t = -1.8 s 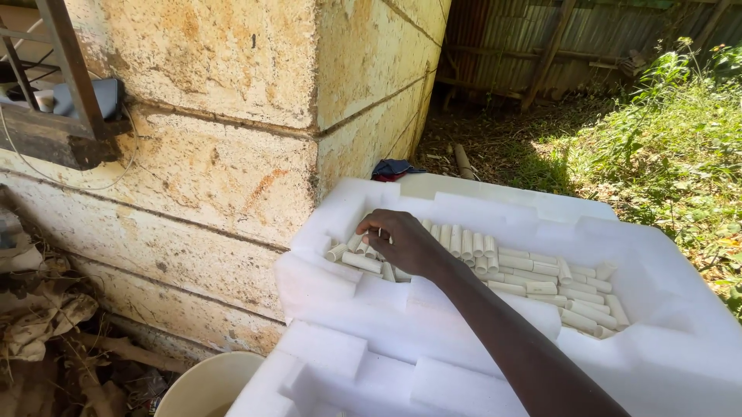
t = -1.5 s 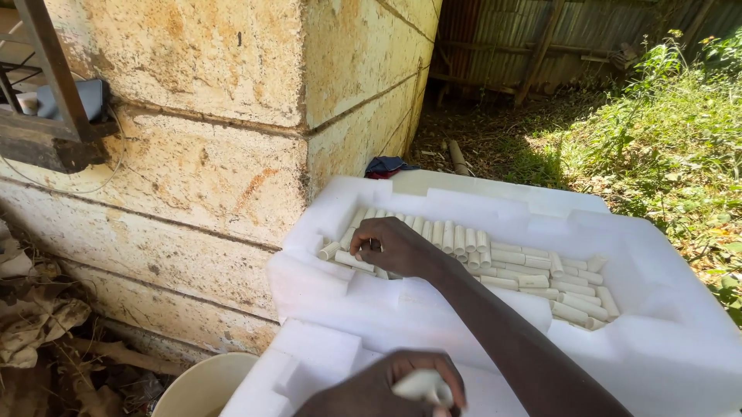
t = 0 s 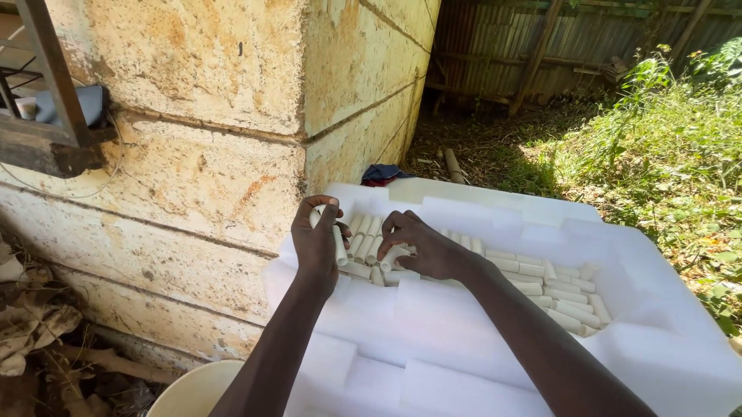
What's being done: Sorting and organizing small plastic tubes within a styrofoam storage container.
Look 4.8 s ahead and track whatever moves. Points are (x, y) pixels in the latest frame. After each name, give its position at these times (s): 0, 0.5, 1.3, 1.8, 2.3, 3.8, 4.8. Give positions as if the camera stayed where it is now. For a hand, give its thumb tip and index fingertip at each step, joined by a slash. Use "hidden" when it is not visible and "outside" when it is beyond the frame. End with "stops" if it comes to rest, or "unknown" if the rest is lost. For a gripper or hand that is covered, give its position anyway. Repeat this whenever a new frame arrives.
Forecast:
handful of white plastic tubes: (336, 241) (340, 244) (361, 270) (365, 270) (354, 258) (362, 273) (349, 259)
white ribbed plastic tube: hidden hidden (368, 220) (403, 214) (399, 269) (394, 271) hidden
left hand: (335, 203)/(334, 202) (343, 205)/(343, 204) (389, 222)/(379, 192) (393, 224)/(385, 200) (363, 205)/(367, 204) (388, 219)/(392, 211) (343, 201)/(362, 205)
right hand: (398, 263)/(385, 260) (393, 264)/(381, 246) (390, 224)/(375, 202) (416, 201)/(410, 198) (395, 253)/(408, 250) (383, 232)/(376, 211) (397, 274)/(393, 278)

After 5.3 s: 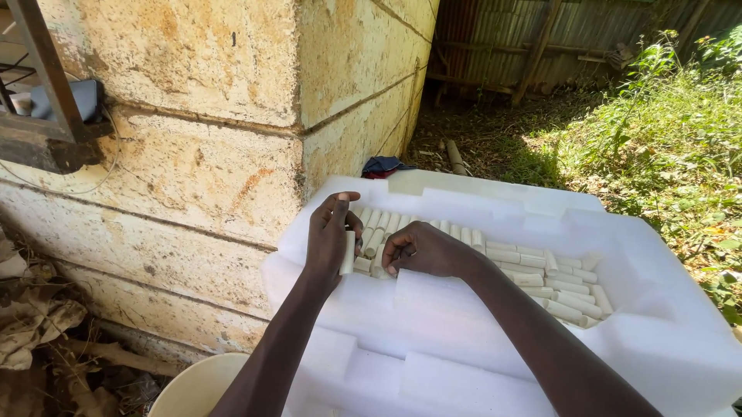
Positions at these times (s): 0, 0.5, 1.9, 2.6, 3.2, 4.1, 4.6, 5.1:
handful of white plastic tubes: (347, 253) (348, 253) hidden (378, 256) (378, 254) (323, 248) (327, 252) (376, 239)
left hand: (342, 195)/(361, 198) (343, 196)/(363, 201) (357, 198)/(364, 197) (372, 268)/(381, 242) (372, 263)/(384, 238) (327, 196)/(347, 200) (334, 200)/(352, 204) (359, 193)/(391, 180)
right hand: (388, 271)/(383, 270) (399, 256)/(386, 262) (412, 229)/(411, 221) (416, 232)/(417, 226) (424, 226)/(426, 220) (382, 265)/(378, 263) (382, 266)/(370, 271) (382, 248)/(383, 241)

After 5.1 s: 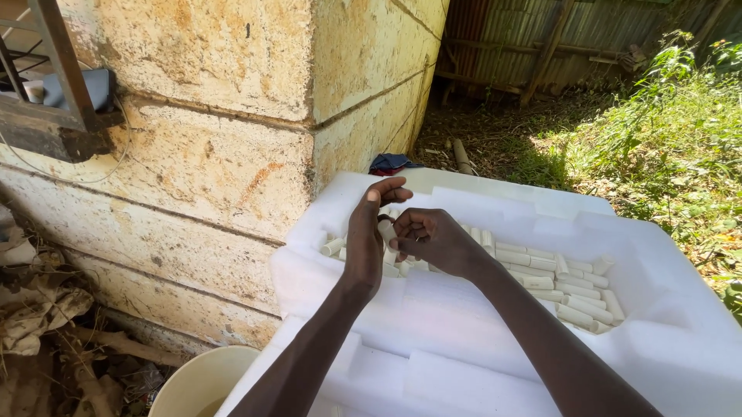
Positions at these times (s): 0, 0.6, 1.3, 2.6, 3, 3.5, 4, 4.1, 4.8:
left hand: (371, 188)/(403, 177) (391, 255)/(398, 251) (389, 255)/(395, 232) (384, 246)/(400, 243) (388, 253)/(403, 240) (378, 247)/(399, 226) (380, 251)/(392, 251) (381, 251)/(392, 251) (383, 236)/(388, 224)
right hand: (391, 245)/(392, 238) (410, 246)/(414, 254) (406, 248)/(409, 261) (407, 247)/(407, 265) (422, 230)/(419, 234) (405, 251)/(415, 247) (415, 259)/(415, 252) (416, 258)/(415, 253) (430, 230)/(430, 224)

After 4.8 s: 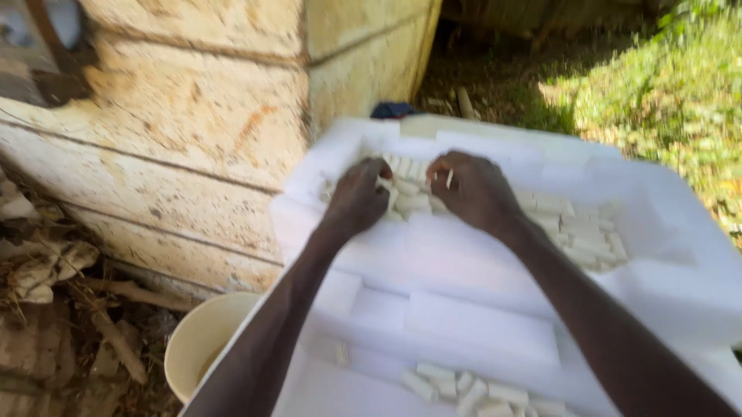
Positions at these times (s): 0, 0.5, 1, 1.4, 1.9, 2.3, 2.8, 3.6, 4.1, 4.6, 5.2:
pile of loose white tubes: (475, 394) (475, 394) (475, 394) outside outside outside outside outside outside outside outside
left hand: (382, 190)/(388, 177) (495, 350)/(468, 355) outside/(418, 397) outside/(438, 387) (429, 402)/(419, 399) outside/(439, 394) outside/(475, 396) outside outside outside outside
right hand: (432, 182)/(432, 176) outside/(555, 415) outside outside outside outside outside outside outside outside outside

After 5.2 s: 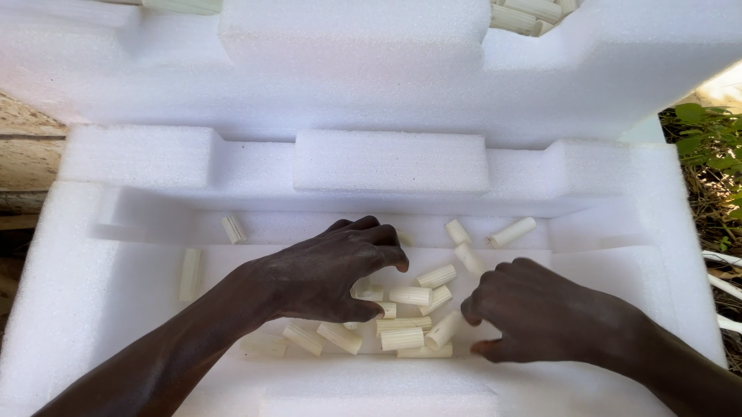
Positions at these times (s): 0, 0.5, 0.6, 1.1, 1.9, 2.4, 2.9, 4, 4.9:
white ribbed tube sleeve: hidden (439, 335) (433, 330) (436, 319) (431, 226) (427, 236) (405, 225) (394, 219) (396, 215)
small clear plastic tube: hidden hidden hidden hidden (481, 240) (462, 230) (442, 227) (430, 221) (432, 215)
dirt-speckled white tube: hidden hidden hidden hidden (532, 306) (532, 306) (532, 306) (519, 274) (474, 226)
left hand: (377, 314)/(402, 275) (437, 356)/(442, 318) (438, 341)/(442, 322) (428, 325)/(431, 315) (422, 226)/(421, 221) (431, 251)/(448, 230) (430, 228)/(443, 229) (418, 220)/(428, 218) (417, 219)/(428, 215)
right hand: (476, 353)/(479, 331) (480, 343)/(486, 349) (475, 356)/(491, 355) (472, 343)/(492, 350) (494, 255)/(497, 238) (461, 245)/(460, 226) (501, 232)/(507, 232) (514, 275)/(500, 261) (477, 244)/(466, 209)

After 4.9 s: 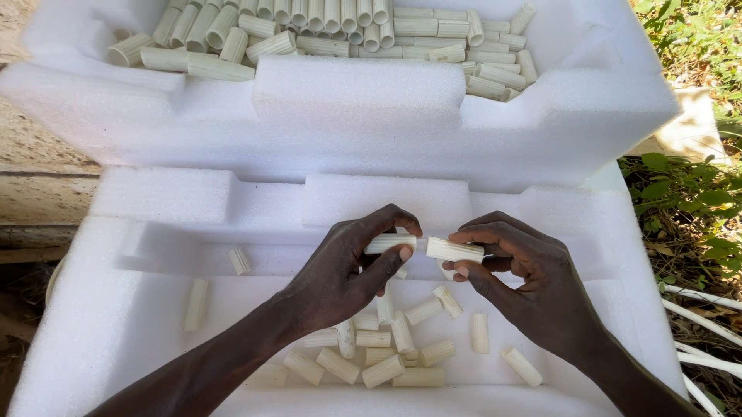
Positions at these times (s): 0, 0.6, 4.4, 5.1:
right hand: (459, 269)/(449, 239) (459, 259)/(448, 234) (484, 2)/(477, 13) (449, 288)/(433, 274)

